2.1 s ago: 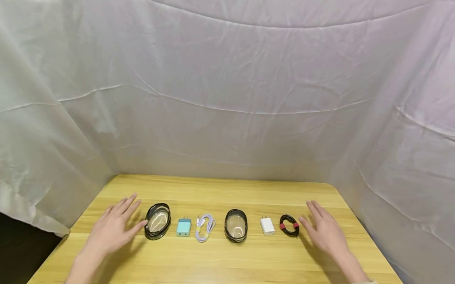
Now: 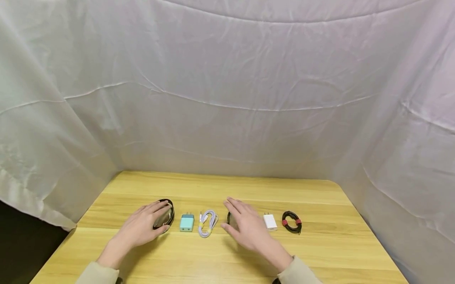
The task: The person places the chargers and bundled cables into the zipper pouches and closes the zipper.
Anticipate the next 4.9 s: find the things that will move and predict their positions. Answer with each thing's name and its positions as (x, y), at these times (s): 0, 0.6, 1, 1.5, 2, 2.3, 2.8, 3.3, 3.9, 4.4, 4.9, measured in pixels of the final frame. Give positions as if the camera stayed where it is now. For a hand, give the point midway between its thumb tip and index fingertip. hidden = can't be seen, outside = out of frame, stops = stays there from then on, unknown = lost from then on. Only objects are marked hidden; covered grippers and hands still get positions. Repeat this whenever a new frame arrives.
coiled white cable: (208, 223) (208, 223) (208, 223) (208, 223) (208, 223) (208, 223) (205, 223) (205, 223) (205, 218) (201, 208) (191, 204)
right hand: (224, 213) (201, 215) (189, 216) (182, 217) (193, 220) (199, 222) (203, 224) (205, 225) (204, 217) (200, 207) (190, 203)

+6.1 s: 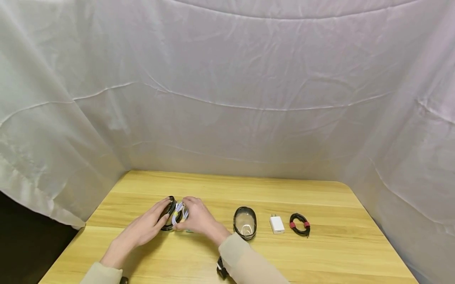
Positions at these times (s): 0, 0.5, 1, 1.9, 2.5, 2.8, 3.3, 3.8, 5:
coiled white cable: (180, 215) (177, 216) (176, 215) (176, 214) (175, 215) (174, 216) (174, 216) (173, 218) (172, 220)
right hand: (180, 213) (176, 215) (174, 213) (172, 213) (175, 214) (176, 213) (176, 215) (176, 223) (192, 221)

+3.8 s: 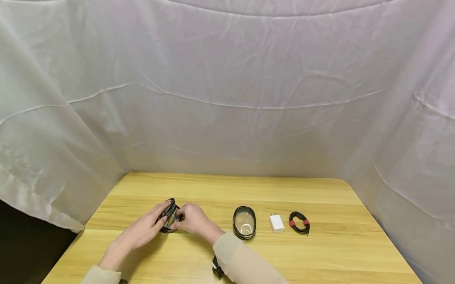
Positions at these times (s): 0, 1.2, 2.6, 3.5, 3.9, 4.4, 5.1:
teal charger: hidden (192, 223) (189, 220) (176, 216) (173, 217) stops
right hand: (175, 224) (192, 221) (190, 221) (177, 215) (174, 216) (172, 217) (186, 207)

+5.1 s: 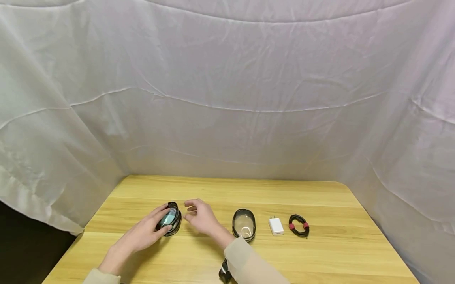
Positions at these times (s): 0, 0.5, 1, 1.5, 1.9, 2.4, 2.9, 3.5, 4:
black oval zipper pouch with clear lid: (169, 219) (170, 219) (169, 220) (174, 221) (180, 221) (186, 222) stops
teal charger: (168, 219) (168, 219) (168, 219) (174, 222) (179, 222) stops
left hand: (173, 216) (174, 219) (174, 220) (178, 223) (185, 222) (191, 224) (189, 227) stops
right hand: (185, 210) (184, 208) (179, 209) (184, 214) (190, 216) (196, 220) (198, 228) (202, 218) (198, 214)

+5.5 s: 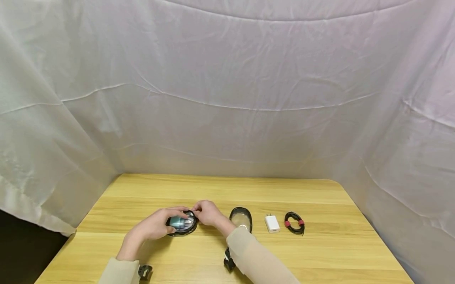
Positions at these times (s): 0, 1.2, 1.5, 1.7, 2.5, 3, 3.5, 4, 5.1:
right hand: (195, 214) (196, 215) (198, 216) (199, 216) (201, 219) (202, 222) (202, 225) (202, 221) (199, 216)

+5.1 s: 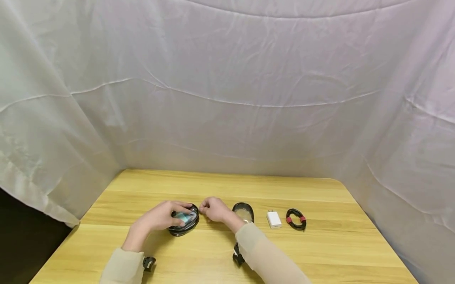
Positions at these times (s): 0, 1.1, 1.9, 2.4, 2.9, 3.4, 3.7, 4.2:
right hand: (201, 211) (202, 213) (203, 216) (204, 218) (204, 221) (204, 218) (204, 214) (203, 212)

